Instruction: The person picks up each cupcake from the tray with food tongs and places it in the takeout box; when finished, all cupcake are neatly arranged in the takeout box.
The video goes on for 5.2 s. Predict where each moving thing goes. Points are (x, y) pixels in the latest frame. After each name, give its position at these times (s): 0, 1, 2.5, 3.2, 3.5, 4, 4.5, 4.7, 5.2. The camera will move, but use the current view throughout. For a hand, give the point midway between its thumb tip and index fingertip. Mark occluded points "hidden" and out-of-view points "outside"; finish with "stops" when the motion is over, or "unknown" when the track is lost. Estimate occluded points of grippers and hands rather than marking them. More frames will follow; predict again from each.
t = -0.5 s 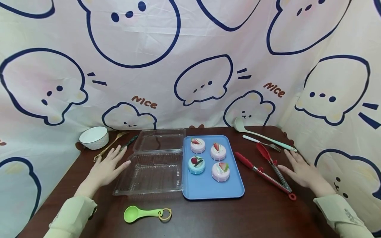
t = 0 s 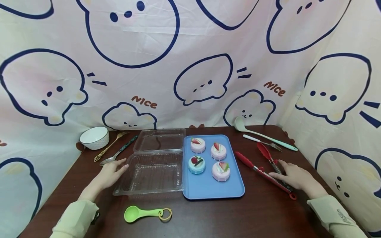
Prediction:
red food tongs: (267, 171) (267, 170) (268, 162) (252, 180) stops
left hand: (123, 162) (123, 169) stops
right hand: (271, 167) (268, 171) (273, 167) (257, 183) (255, 184) stops

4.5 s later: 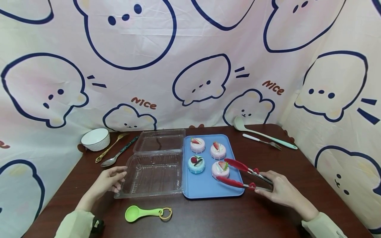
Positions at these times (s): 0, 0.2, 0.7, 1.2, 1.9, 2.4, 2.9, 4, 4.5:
red food tongs: (250, 178) (250, 178) (250, 179) (250, 176) (232, 146) (193, 151) (174, 165) (162, 171) (161, 170)
pink cupcake with strawberry and kiwi: (220, 170) (220, 170) (220, 170) (220, 167) (203, 137) (167, 146) (150, 161) (141, 170) (141, 170)
right hand: (253, 183) (253, 183) (253, 183) (253, 181) (238, 152) (202, 156) (181, 168) (168, 176) (166, 176)

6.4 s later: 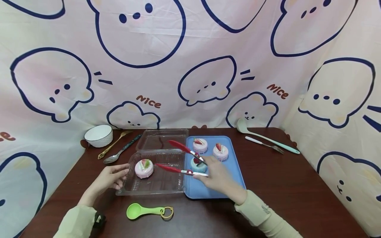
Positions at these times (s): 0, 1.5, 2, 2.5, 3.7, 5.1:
red food tongs: (188, 162) (222, 172) (222, 173) (225, 170) (190, 173) (173, 179)
blue cupcake with red berry: (198, 165) (198, 165) (199, 164) (201, 159) (164, 170) (149, 183)
right hand: (192, 166) (226, 178) (226, 179) (229, 175) (196, 176) (181, 177)

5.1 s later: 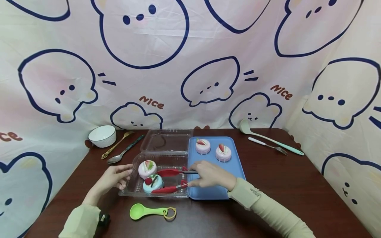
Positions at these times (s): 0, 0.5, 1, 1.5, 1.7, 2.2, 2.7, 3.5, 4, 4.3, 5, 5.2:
red food tongs: (176, 180) (175, 179) (173, 178) (175, 176) (178, 173) (196, 166) (226, 150) (248, 159) (247, 159) stops
right hand: (184, 178) (181, 177) (179, 176) (182, 173) (184, 171) (203, 163) (234, 154) (254, 162) (252, 163) stops

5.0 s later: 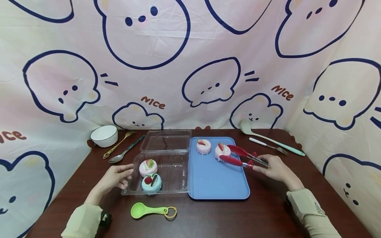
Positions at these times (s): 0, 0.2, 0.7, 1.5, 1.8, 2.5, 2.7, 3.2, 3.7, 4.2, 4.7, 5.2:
red food tongs: (246, 159) (246, 157) (239, 152) (206, 159) (199, 164) (192, 165) (192, 166) (189, 166) stops
pink strawberry cupcake: (223, 151) (222, 149) (216, 142) (180, 156) (173, 162) (168, 165) (167, 165) (166, 167) stops
right hand: (251, 163) (251, 162) (246, 159) (214, 163) (206, 166) (198, 166) (198, 166) (195, 166) (193, 167) stops

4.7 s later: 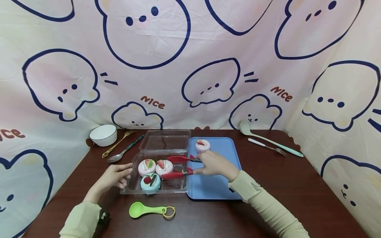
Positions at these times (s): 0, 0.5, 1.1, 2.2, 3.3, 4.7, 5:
red food tongs: (185, 167) (186, 166) (186, 166) (209, 153) (220, 151) stops
right hand: (191, 167) (191, 167) (191, 167) (214, 155) (224, 154) stops

